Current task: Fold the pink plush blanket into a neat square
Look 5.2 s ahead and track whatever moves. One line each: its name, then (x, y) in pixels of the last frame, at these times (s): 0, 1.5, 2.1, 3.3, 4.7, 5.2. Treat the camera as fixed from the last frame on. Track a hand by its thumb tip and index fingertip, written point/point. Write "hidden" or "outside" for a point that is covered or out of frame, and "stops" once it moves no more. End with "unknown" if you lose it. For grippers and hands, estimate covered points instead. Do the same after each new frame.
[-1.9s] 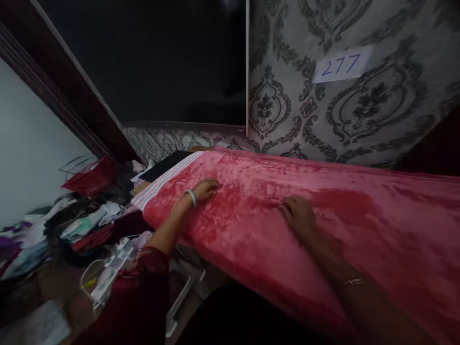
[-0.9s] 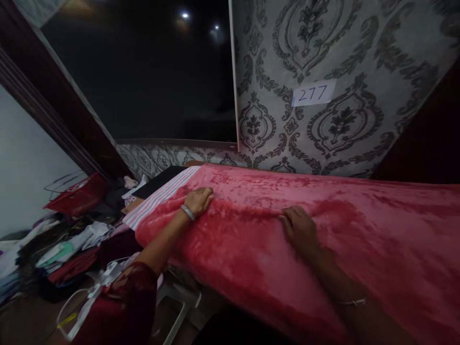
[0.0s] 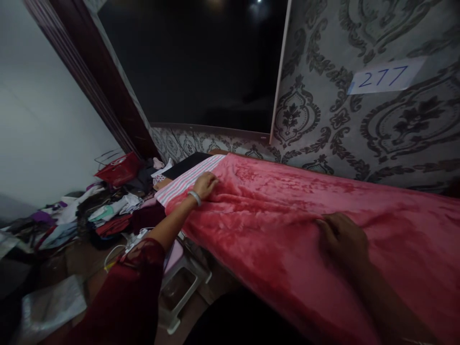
pink plush blanket: (316, 244) (323, 250) (343, 259) (346, 256) (357, 267) (332, 254)
left hand: (217, 182)/(216, 183) (211, 176)/(215, 175) (208, 157)/(203, 159) (307, 194)/(298, 195) (277, 157)/(264, 160) (381, 237)/(389, 216)
right hand: (317, 220)/(316, 222) (318, 220)/(316, 220) (331, 209)/(326, 214) (447, 249)/(435, 233) outside (448, 262)/(445, 263)

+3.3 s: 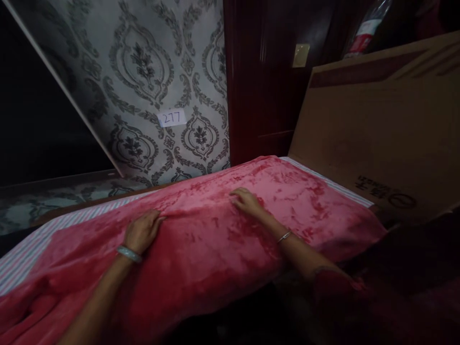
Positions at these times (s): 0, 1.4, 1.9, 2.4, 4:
pink plush blanket: (205, 240) (197, 247) (190, 249) (193, 236) (192, 220)
left hand: (162, 217)/(161, 220) (112, 206)/(107, 212) (202, 218)/(202, 203) (227, 217)/(225, 223) (177, 167)/(170, 177)
right hand: (231, 201)/(226, 197) (248, 188)/(247, 192) (227, 210)/(228, 210) (305, 187)/(306, 183) (352, 116)/(351, 106)

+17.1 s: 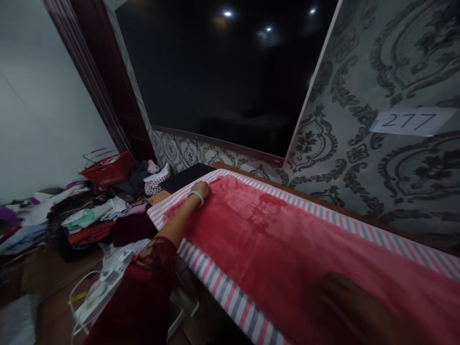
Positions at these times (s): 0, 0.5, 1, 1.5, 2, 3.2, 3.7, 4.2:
pink plush blanket: (302, 264) (288, 244) (283, 243) (278, 242) (279, 242) (242, 227) stops
left hand: (209, 189)/(206, 189) (227, 177)/(223, 180) unknown
right hand: (336, 304)/(318, 292) (273, 228)/(271, 235) (273, 227)/(271, 234) (273, 228)/(271, 234) (273, 229)/(271, 234) (224, 190)/(222, 183) (217, 191)/(215, 182) (223, 180)/(223, 173)

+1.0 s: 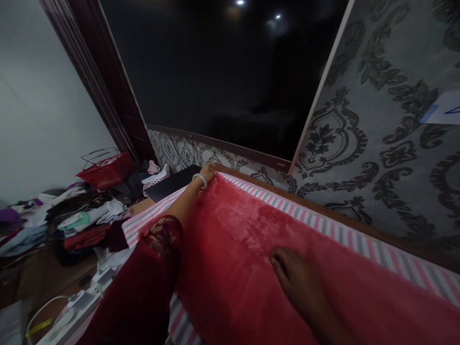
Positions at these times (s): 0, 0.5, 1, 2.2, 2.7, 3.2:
pink plush blanket: (288, 277) (281, 274) (282, 277) (233, 253) stops
right hand: (274, 258)/(271, 265) (274, 259)/(271, 264) (274, 261)/(272, 265) (217, 200)/(215, 191) (208, 201)/(207, 189) (217, 187)/(218, 178)

